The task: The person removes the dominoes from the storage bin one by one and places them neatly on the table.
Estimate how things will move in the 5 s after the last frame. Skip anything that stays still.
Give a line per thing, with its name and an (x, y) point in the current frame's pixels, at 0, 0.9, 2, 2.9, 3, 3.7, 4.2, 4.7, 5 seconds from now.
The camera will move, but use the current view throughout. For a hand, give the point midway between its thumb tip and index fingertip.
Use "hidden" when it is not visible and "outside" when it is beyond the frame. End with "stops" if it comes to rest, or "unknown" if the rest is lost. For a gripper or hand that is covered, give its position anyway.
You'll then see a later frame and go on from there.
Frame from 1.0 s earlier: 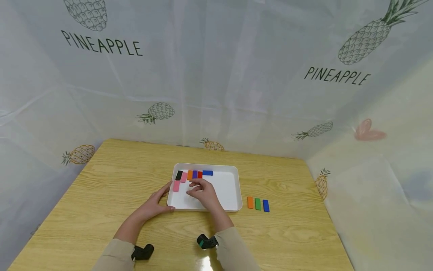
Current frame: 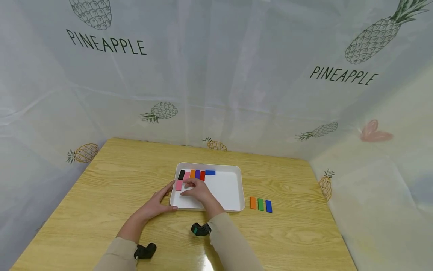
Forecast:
pink domino: (179, 185) (179, 185) (178, 188) (181, 191) (180, 192) (195, 191) (204, 193) (223, 192) (233, 195)
right hand: (180, 191) (179, 189) (180, 192) (181, 194) (181, 194) (196, 193) (206, 196) (225, 195) (235, 198)

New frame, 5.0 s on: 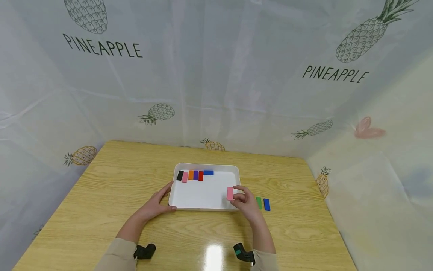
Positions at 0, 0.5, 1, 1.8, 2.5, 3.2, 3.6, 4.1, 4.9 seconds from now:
pink domino: (230, 193) (249, 199) (260, 204) (273, 206) (275, 206) (276, 205) (276, 205) (275, 206) hidden
right hand: (233, 196) (252, 201) (264, 206) (279, 210) (280, 209) (280, 210) (280, 210) (280, 210) (266, 204)

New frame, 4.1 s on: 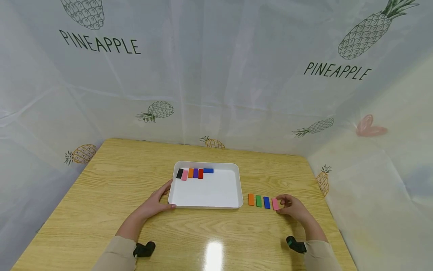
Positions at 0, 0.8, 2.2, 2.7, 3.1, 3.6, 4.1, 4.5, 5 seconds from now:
right hand: (280, 208) (266, 203) (206, 190) (197, 182) (196, 179) stops

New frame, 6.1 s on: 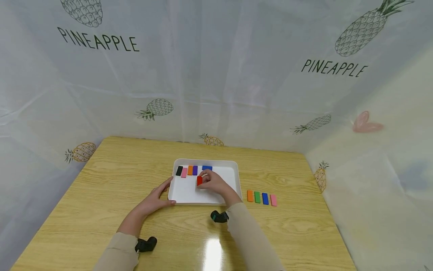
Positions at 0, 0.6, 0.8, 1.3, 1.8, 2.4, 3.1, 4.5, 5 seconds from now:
red domino: (200, 181) (206, 182) (211, 182) (224, 183) (238, 185) (257, 191) (275, 199) (284, 200) (282, 200)
right hand: (198, 184) (205, 186) (209, 185) (223, 186) (238, 187) (259, 193) (276, 201) (285, 203) (283, 203)

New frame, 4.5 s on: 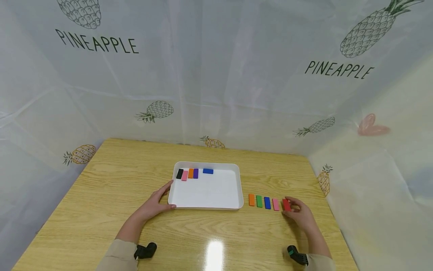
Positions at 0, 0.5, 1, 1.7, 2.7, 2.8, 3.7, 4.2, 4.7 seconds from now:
right hand: (288, 208) (285, 207) (285, 208) (286, 206) (248, 200) (243, 200) (210, 190) (204, 181) (202, 180)

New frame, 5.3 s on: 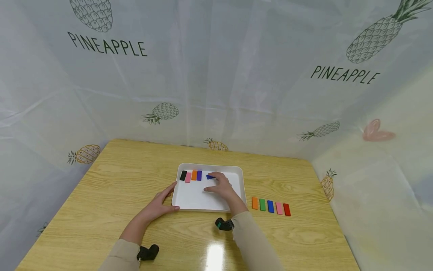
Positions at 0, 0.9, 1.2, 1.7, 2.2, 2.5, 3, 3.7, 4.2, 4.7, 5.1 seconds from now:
blue domino: (211, 177) (213, 186) (213, 187) (213, 188) (214, 188) (215, 188) (215, 188) (216, 189) (218, 193) (226, 197) (234, 201)
right hand: (206, 184) (208, 190) (208, 191) (209, 193) (210, 193) (210, 193) (211, 192) (212, 194) (216, 196) (224, 201) (233, 206)

